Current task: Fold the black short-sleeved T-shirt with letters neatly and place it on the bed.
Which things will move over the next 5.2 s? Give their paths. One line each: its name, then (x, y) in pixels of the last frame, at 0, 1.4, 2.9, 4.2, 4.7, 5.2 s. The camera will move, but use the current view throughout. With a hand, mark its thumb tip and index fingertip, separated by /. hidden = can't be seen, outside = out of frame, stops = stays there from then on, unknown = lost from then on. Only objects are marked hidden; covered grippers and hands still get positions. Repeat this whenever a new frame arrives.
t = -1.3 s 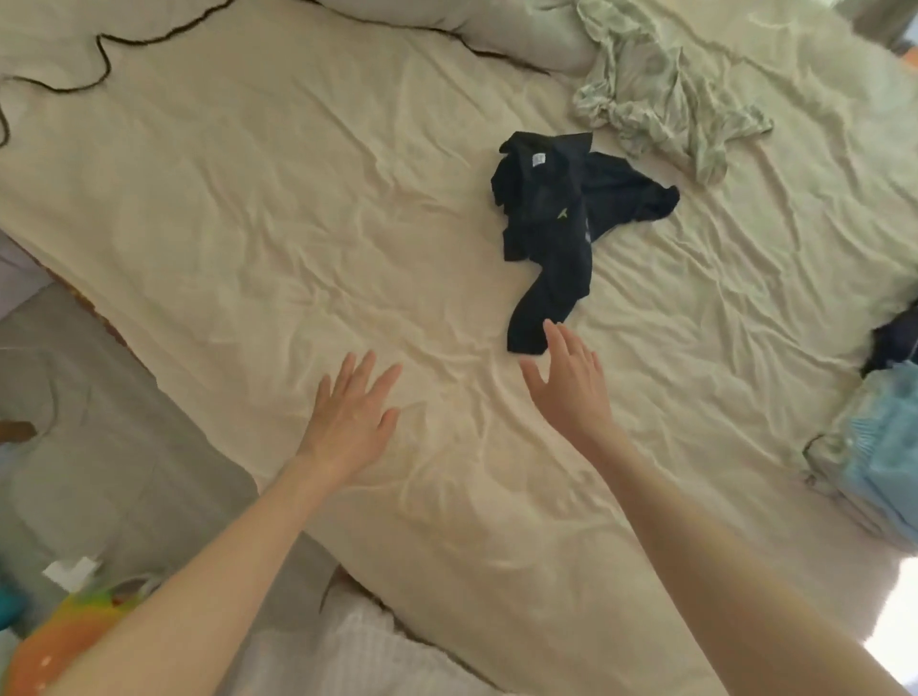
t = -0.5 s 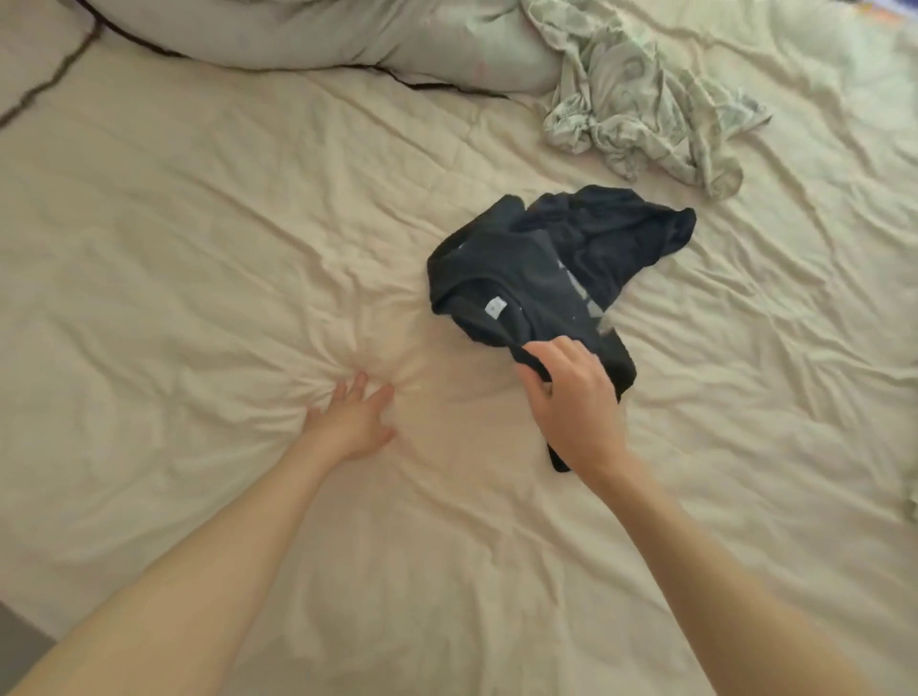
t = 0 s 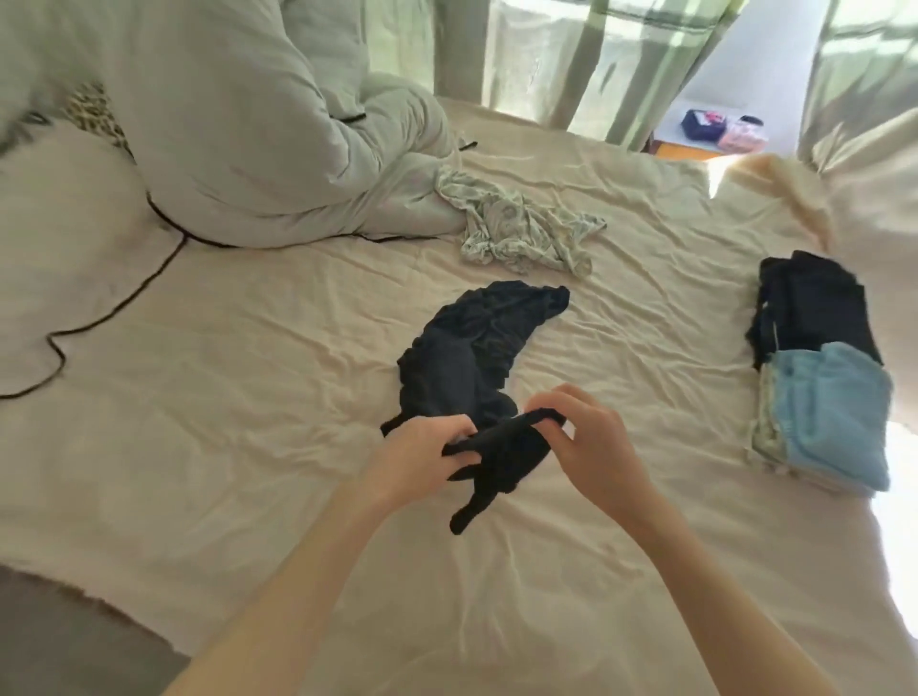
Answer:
black short-sleeved T-shirt with letters: (495, 448) (518, 443) (526, 526) (328, 511) (339, 484) (312, 471)
left hand: (477, 445)/(477, 440) (741, 347)/(778, 367) (431, 458)/(417, 456) (167, 393)/(170, 392) (183, 387)/(181, 388) (177, 410)/(171, 417)
right hand: (537, 415)/(523, 413) (767, 396)/(837, 469) outside (322, 345)/(324, 344) (316, 354)/(320, 334) (276, 471)/(287, 446)

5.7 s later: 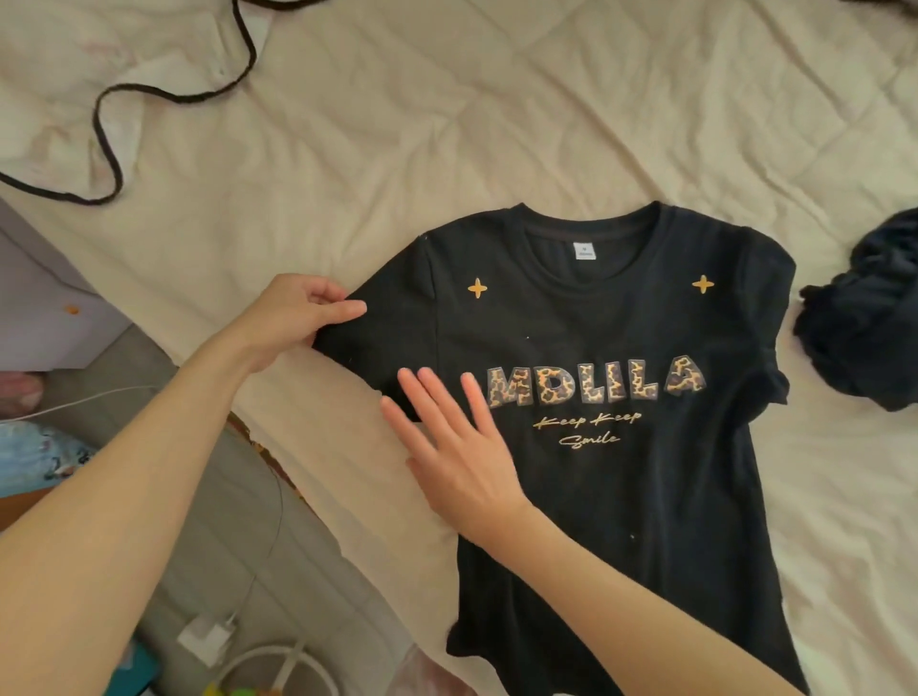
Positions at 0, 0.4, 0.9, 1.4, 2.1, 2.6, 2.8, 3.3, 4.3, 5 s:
black short-sleeved T-shirt with letters: (602, 445) (601, 454) (627, 464) (616, 462) (631, 465) (613, 453) (616, 453) (604, 451) (644, 449) (671, 450)
left hand: (366, 301)/(363, 301) (374, 288)/(361, 299) (541, 288)/(523, 253) (551, 405)/(551, 346) (633, 375)/(629, 359) (791, 307)/(790, 254) (790, 304)/(723, 284) (714, 322)/(691, 287) (777, 270)/(797, 220) (800, 269)/(860, 264)
right hand: (421, 452)/(392, 388) (416, 394)/(407, 377) (510, 420)/(518, 405) (815, 449)/(771, 453) (775, 395)/(744, 387) (685, 411)/(708, 403) (718, 408)/(734, 396) (765, 381)/(757, 385) (807, 368)/(817, 333) (801, 389)/(800, 354)

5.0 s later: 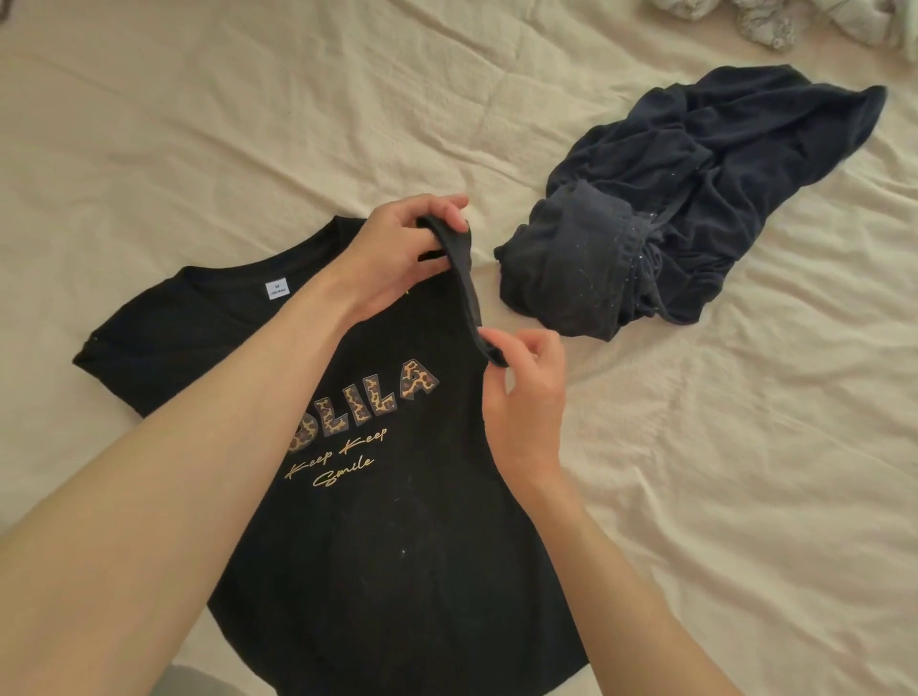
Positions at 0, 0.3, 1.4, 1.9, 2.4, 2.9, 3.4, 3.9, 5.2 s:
black short-sleeved T-shirt with letters: (380, 466) (376, 469) (369, 472) (351, 479) (361, 480) (372, 517) (380, 610) (322, 457) (392, 529)
left hand: (446, 245)/(468, 231) (386, 256)/(372, 253) (374, 357)/(351, 296) (250, 628)/(229, 588) (296, 678)/(303, 671) outside outside (40, 482)/(77, 458) (248, 692)/(238, 679)
right hand: (499, 356)/(486, 324) (484, 373)/(458, 351) (490, 452)/(507, 399) (588, 566)/(586, 578) (579, 598)/(583, 597) (649, 621)/(639, 631) (686, 662)/(677, 666) (491, 283)/(474, 284) (604, 565)/(594, 557)

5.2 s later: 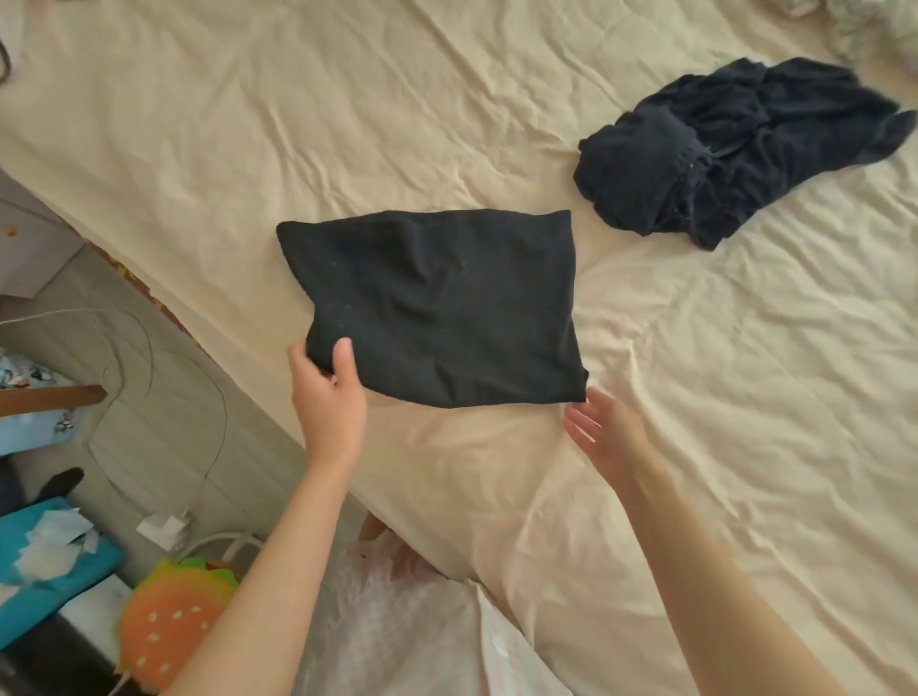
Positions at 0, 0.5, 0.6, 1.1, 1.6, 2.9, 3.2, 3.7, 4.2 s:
black short-sleeved T-shirt with letters: (445, 306) (504, 301) (502, 302) (502, 307) (507, 345) (496, 327) (500, 361) (582, 555) outside
left hand: (341, 339)/(330, 338) (467, 421)/(469, 376) (454, 415)/(455, 385) (459, 380)/(464, 382) (448, 385)/(457, 396) (452, 328)/(430, 301) (448, 353)/(440, 323) (512, 565)/(541, 524) outside
right hand: (585, 388)/(577, 389) (562, 347)/(559, 359) (561, 354)/(564, 363) (548, 367)/(554, 375) (588, 378)/(567, 395) (552, 327)/(548, 330) (561, 374)/(552, 368) outside/(692, 639) outside

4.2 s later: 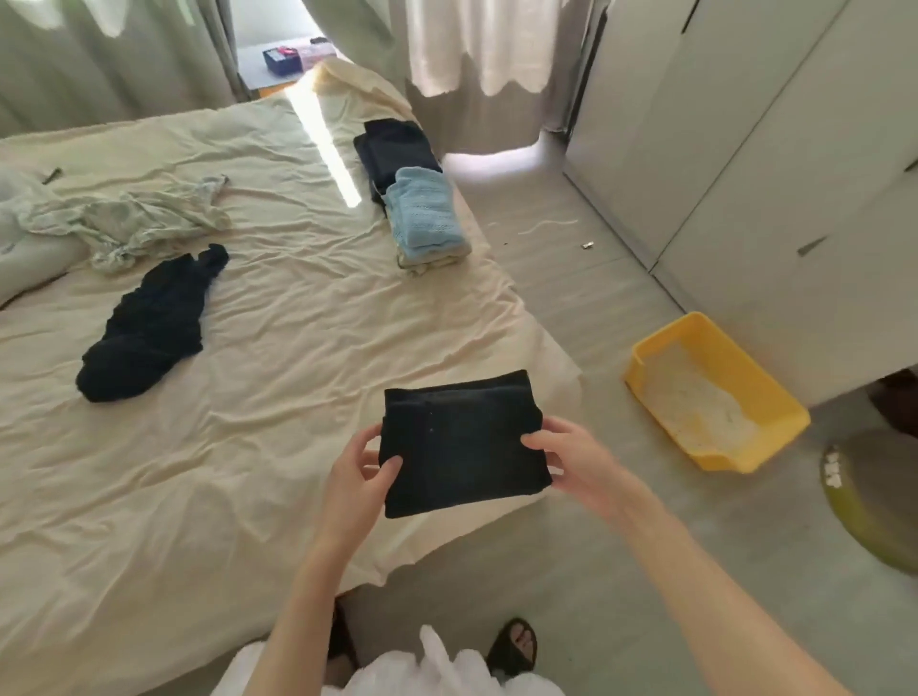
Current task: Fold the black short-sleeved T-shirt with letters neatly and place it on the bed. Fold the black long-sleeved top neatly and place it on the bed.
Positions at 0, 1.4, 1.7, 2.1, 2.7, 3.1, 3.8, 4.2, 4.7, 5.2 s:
black short-sleeved T-shirt with letters: (462, 443) (573, 178) (506, 158) (423, 150) (399, 170) (399, 170) (399, 170) hidden hidden hidden
left hand: (398, 453)/(391, 420) (573, 158)/(558, 151) (515, 137)/(500, 132) (423, 131)/(409, 140) (403, 124)/(384, 135) (440, 104)/(421, 120) (700, 208)/(685, 249) (716, 334)/(690, 369) (642, 512)/(598, 533) (412, 590)/(369, 579)
right hand: (523, 439)/(507, 421) (601, 131)/(590, 135) (521, 109)/(513, 116) (421, 99)/(415, 106) (395, 96)/(381, 99) (417, 67)/(388, 87) (653, 185)/(614, 217) (629, 292)/(576, 312) (595, 438)/(525, 443) (415, 476)/(372, 445)

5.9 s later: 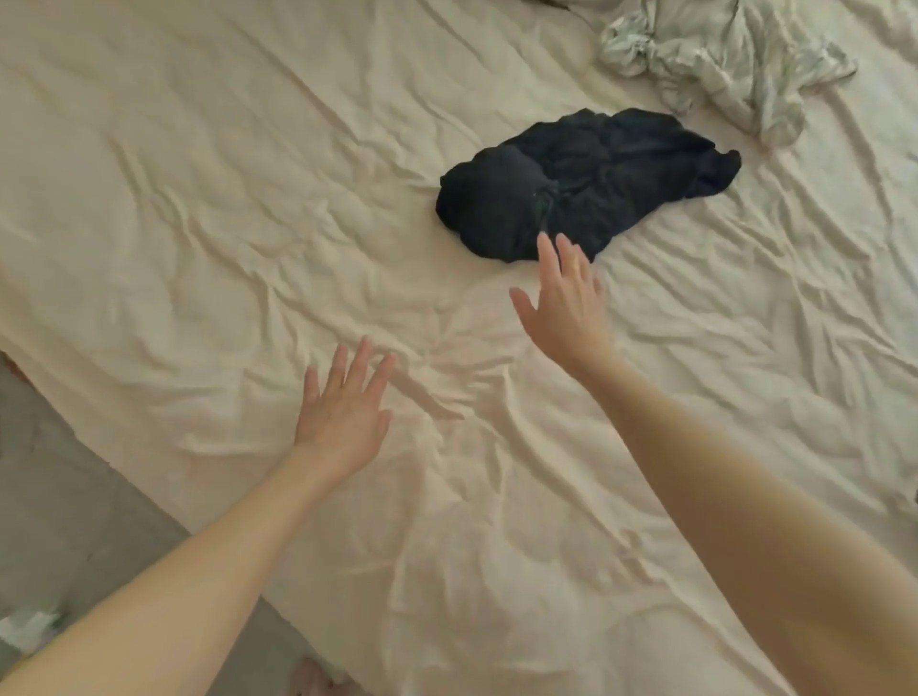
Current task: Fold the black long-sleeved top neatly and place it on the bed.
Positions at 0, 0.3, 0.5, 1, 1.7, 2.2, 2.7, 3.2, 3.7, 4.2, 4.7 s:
black long-sleeved top: (581, 179) (581, 179) (567, 186) (376, 360) hidden hidden hidden hidden hidden hidden hidden
left hand: (387, 402)/(386, 342) (383, 409)/(386, 357) (383, 400)/(386, 357) (375, 432)/(310, 330) unknown
right hand: (517, 287)/(550, 231) (502, 222)/(512, 170) (483, 244)/(488, 223) (381, 290)/(390, 350) unknown

